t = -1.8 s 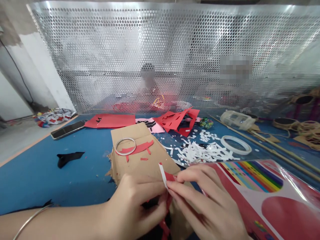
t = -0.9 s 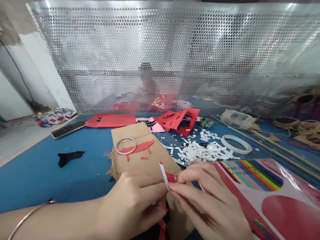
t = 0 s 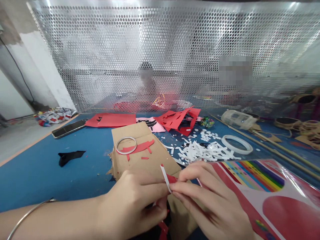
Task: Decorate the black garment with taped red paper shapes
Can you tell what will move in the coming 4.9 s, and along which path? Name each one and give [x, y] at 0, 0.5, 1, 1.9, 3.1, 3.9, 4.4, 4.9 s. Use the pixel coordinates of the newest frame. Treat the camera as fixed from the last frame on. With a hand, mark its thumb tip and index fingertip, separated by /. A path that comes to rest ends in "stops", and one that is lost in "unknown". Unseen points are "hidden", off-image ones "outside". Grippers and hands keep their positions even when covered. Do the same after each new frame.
wide red paper cutout with markings: [171, 181] [171, 181] [175, 203] [181, 207] [181, 213] [205, 204] [190, 215] [188, 216]
short white tape backing strip: [166, 178] [165, 178] [164, 182] [169, 183] [176, 186] [203, 159] [182, 170] [176, 179]
long white tape backing strip: hidden hidden hidden [172, 219] [175, 225] [197, 195] [183, 213] [182, 221]
left hand: [160, 195]/[170, 206] [161, 194]/[173, 200] [171, 200]/[179, 209] [172, 201]/[181, 209] [171, 209]/[170, 214] [169, 192]/[175, 207] [178, 206]/[183, 209] [180, 196]/[176, 199]
right hand: [183, 186]/[174, 192] [182, 187]/[173, 194] [183, 184]/[174, 193] [186, 190]/[179, 195] [179, 188]/[179, 155] [206, 158]/[210, 139] [186, 168]/[188, 151] [180, 176]/[180, 160]

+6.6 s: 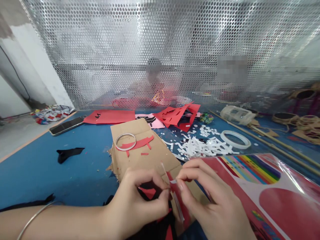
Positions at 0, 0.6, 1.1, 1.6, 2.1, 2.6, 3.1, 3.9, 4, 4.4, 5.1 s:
wide red paper cutout with markings: [178, 199] [181, 198] [184, 211] [178, 196] [183, 192] [188, 200] [186, 202] [183, 203] [181, 206] [184, 195] [178, 180]
short white tape backing strip: [172, 181] [184, 162] hidden hidden hidden hidden hidden hidden hidden hidden hidden
long white tape backing strip: [178, 207] [173, 207] [177, 225] [174, 201] [178, 197] [184, 209] [181, 209] [176, 208] [175, 212] [177, 185] [172, 175]
left hand: [166, 190]/[166, 199] [169, 189]/[164, 194] [170, 205]/[167, 207] [171, 179]/[168, 186] [171, 178]/[176, 181] [174, 181]/[174, 187] [174, 182]/[173, 187] [171, 180]/[169, 192] [173, 181]/[167, 193] [175, 195]/[175, 205] [166, 191]/[170, 198]
right hand: [182, 176]/[182, 186] [206, 138]/[201, 142] [199, 146]/[194, 151] [192, 147]/[183, 149] [175, 172]/[172, 174] [174, 176]/[171, 180] [172, 178]/[171, 181] [172, 178]/[170, 183] [170, 181]/[168, 184] [183, 161]/[180, 164] [196, 169]/[194, 158]

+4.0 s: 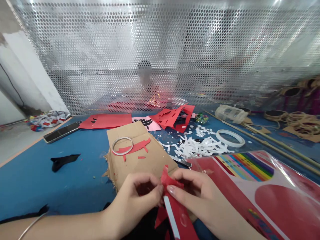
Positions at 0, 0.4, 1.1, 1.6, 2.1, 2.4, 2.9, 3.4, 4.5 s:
wide red paper cutout with markings: [178, 210] [182, 198] [174, 182] [161, 173] [159, 175] [162, 177] [170, 164] [112, 165] [107, 150]
long white tape backing strip: [171, 217] [173, 189] [169, 178] [161, 175] [159, 177] [163, 173] [212, 139] hidden hidden
left hand: [169, 185]/[164, 198] [171, 199]/[172, 210] [163, 196]/[168, 203] [162, 201]/[174, 206] [163, 200]/[177, 206] [163, 199]/[173, 205] [160, 179]/[168, 189] [110, 173]/[117, 168] [112, 155]/[117, 157]
right hand: [166, 185]/[165, 188] [178, 164]/[176, 167] [190, 171]/[188, 161] [176, 193]/[166, 195] [178, 192]/[169, 197] [181, 180]/[176, 189] [215, 138]/[215, 142] [185, 155]/[180, 155] [143, 146]/[139, 153]

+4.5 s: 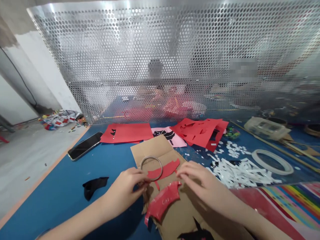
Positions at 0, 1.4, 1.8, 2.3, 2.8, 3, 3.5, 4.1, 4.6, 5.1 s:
wide red paper cutout with markings: [162, 201] [162, 201] [162, 201] [162, 201] [162, 201] [162, 201] [162, 201] [162, 201] [155, 212] [168, 201]
thin white tape roll: [151, 169] [157, 179] [157, 191] [154, 185] [156, 189] [157, 191] [161, 201] [124, 180] [132, 189] [136, 204]
small white tape piece: hidden hidden hidden hidden hidden hidden [167, 223] [167, 193] [166, 190] [165, 187]
left hand: [148, 182]/[153, 185] [155, 191]/[158, 198] [166, 220]/[185, 216] [157, 216]/[175, 207] [161, 217]/[179, 209] [163, 219]/[183, 212] [159, 216]/[172, 234] [132, 191]/[134, 190] [144, 228]/[145, 202] [141, 231]/[153, 222]
right hand: [183, 175]/[179, 182] [183, 185]/[172, 175] [182, 198]/[177, 194] [182, 201]/[174, 191] [182, 199]/[175, 196] [180, 197]/[181, 204] [182, 223]/[180, 239] [179, 195]/[176, 204] [159, 207]/[145, 193] [173, 184]/[165, 179]

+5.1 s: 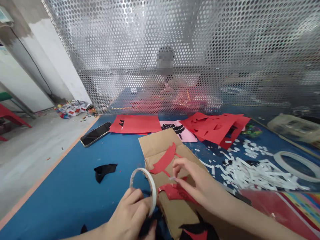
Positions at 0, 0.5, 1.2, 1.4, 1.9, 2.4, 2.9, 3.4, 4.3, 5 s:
wide red paper cutout with markings: [175, 192] [175, 194] [170, 196] [172, 197] [163, 190] [188, 192] stops
thin white tape roll: [143, 191] [149, 197] [153, 198] [154, 199] [144, 184] [150, 186] [170, 187] [169, 189] [170, 187] [175, 176]
small white tape piece: [172, 179] [168, 193] hidden hidden hidden [168, 190] [168, 190] [168, 190] hidden hidden
left hand: [148, 216]/[160, 209] [154, 226]/[159, 218] [161, 233]/[164, 213] [160, 235]/[163, 218] [148, 208]/[163, 197] [159, 213]/[168, 181] [187, 211]/[191, 193] [190, 210]/[189, 192] [194, 214]/[198, 195] [183, 204]/[200, 180]
right hand: [181, 176]/[172, 171] [170, 184]/[163, 183] [168, 188]/[162, 189] [167, 176]/[163, 179] [169, 188]/[170, 190] [182, 203]/[165, 191] [204, 206]/[193, 210] [200, 202]/[197, 210] [202, 200]/[196, 208] [212, 203]/[209, 218]

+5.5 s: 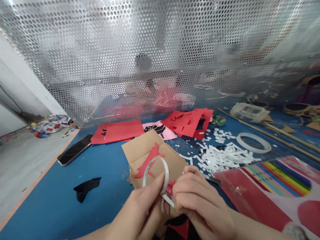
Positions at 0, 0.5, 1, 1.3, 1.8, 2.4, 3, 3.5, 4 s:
wide red paper cutout with markings: [170, 187] [170, 187] [170, 186] [170, 184] [172, 184] [173, 188] [173, 174] [177, 182] [172, 192]
thin white tape roll: [155, 177] [151, 175] [160, 182] [164, 182] [167, 179] [158, 169] [163, 178] [166, 183] [165, 181]
small white tape piece: [169, 200] [183, 182] [182, 186] [182, 186] [184, 184] [177, 187] [177, 170] [178, 180] hidden
left hand: [157, 188]/[168, 174] [157, 199]/[170, 184] [160, 207]/[177, 190] [165, 208]/[182, 189] [169, 210]/[184, 187] [165, 193]/[173, 177] [167, 190]/[177, 176] [167, 193]/[176, 183] [165, 191]/[174, 181]
right hand: [192, 201]/[187, 220] [186, 175]/[185, 180] [184, 179]/[183, 184] [186, 181]/[184, 185] [190, 176]/[186, 181] [192, 170]/[184, 169] [188, 182]/[174, 176] [190, 180]/[179, 182] [184, 191]/[174, 192]

